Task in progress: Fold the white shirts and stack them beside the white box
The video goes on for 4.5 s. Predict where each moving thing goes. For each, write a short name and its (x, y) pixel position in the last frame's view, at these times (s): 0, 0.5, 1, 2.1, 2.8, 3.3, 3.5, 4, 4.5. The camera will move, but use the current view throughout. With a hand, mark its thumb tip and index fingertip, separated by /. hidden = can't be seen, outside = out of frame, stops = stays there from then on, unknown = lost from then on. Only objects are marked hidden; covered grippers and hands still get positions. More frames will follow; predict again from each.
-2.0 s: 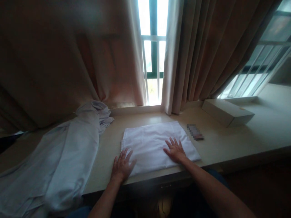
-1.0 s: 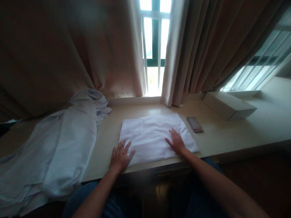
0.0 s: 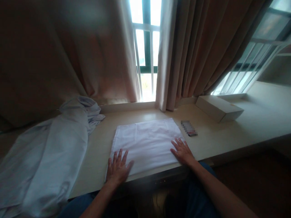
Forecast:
left hand: (131, 162)/(127, 151) (132, 164)/(126, 153) (127, 165)/(124, 154) (131, 162)/(121, 153) (160, 164)/(162, 152) (195, 162)/(200, 155) (194, 164)/(197, 152) (193, 163)/(200, 152) (168, 150)/(171, 149)
right hand: (172, 149)/(173, 141) (172, 150)/(173, 142) (118, 168)/(119, 157) (109, 140)/(114, 132) (176, 152)/(179, 143) (175, 149)/(180, 142) (170, 139)/(177, 133) (165, 123)/(172, 120) (153, 128)/(155, 124)

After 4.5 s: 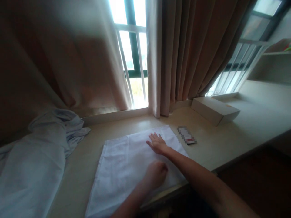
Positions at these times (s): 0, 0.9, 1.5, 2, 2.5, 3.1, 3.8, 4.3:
white shirt: (138, 165) (138, 165) (138, 165) (140, 183) (139, 187) (124, 168) (137, 166) (137, 166)
left hand: (166, 170)/(170, 168) (114, 149)/(110, 143) outside/(111, 192) outside/(101, 214) outside (30, 183)/(39, 169) unknown
right hand: (147, 142)/(150, 136) (160, 132)/(163, 127) (186, 193)/(179, 170) (196, 186)/(183, 176) (205, 187)/(192, 180) (193, 137)/(189, 133) (164, 130)/(166, 126) (181, 164)/(184, 153)

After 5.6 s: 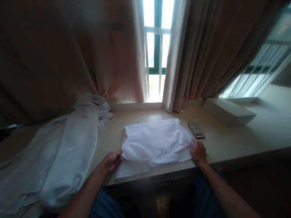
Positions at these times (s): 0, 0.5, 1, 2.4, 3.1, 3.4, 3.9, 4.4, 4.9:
left hand: (123, 152)/(123, 154) (128, 149)/(124, 154) (127, 149)/(126, 153) (137, 151)/(130, 142) stops
right hand: (193, 145)/(194, 141) (193, 145)/(194, 141) (194, 145)/(193, 141) (188, 137)/(191, 137) (186, 137)/(185, 136) (185, 133)/(187, 130) (180, 127)/(181, 126) unknown

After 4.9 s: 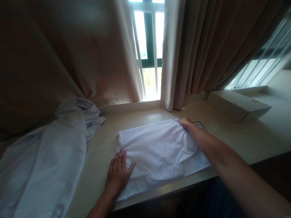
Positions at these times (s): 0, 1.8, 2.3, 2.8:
white shirt: (156, 154) (153, 156) (146, 157) (135, 164)
left hand: (134, 164)/(126, 152) (170, 156)/(164, 143) (169, 154)/(164, 143) (130, 165)/(129, 153)
right hand: (178, 120)/(180, 122) (187, 140)/(188, 139) (174, 130)/(173, 128) (121, 154)/(123, 148)

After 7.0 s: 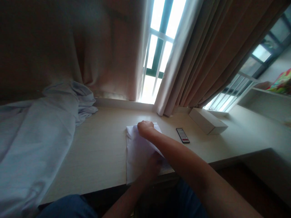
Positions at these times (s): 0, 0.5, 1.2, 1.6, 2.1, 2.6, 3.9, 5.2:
white shirt: (144, 151) (146, 151) (145, 152) (144, 153) (142, 154) (138, 159) (146, 156) (150, 154)
right hand: (141, 132)/(140, 129) (136, 155)/(136, 152) (132, 184)/(130, 177) (164, 164)/(164, 151) (170, 165)/(166, 155) (165, 163)/(163, 158) (174, 166)/(170, 158) (137, 127)/(136, 127)

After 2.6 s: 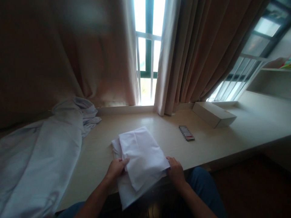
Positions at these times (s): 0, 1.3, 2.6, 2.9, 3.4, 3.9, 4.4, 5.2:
white shirt: (140, 162) (148, 159) (152, 157) (151, 156) (149, 160) (146, 161) (146, 159) (146, 156)
left hand: (130, 158)/(128, 163) (135, 160)/(135, 164) (141, 160)/(140, 159) (140, 160)/(141, 161) (134, 166)/(135, 166) (133, 169)/(135, 171) (137, 173)/(139, 172) (143, 153)/(140, 145)
right hand: (168, 164)/(166, 159) (177, 166)/(173, 158) (137, 131)/(137, 131) (137, 129)/(137, 130) (128, 135)/(130, 135) (124, 138)/(125, 138) (124, 135)/(126, 134) (156, 164)/(157, 151)

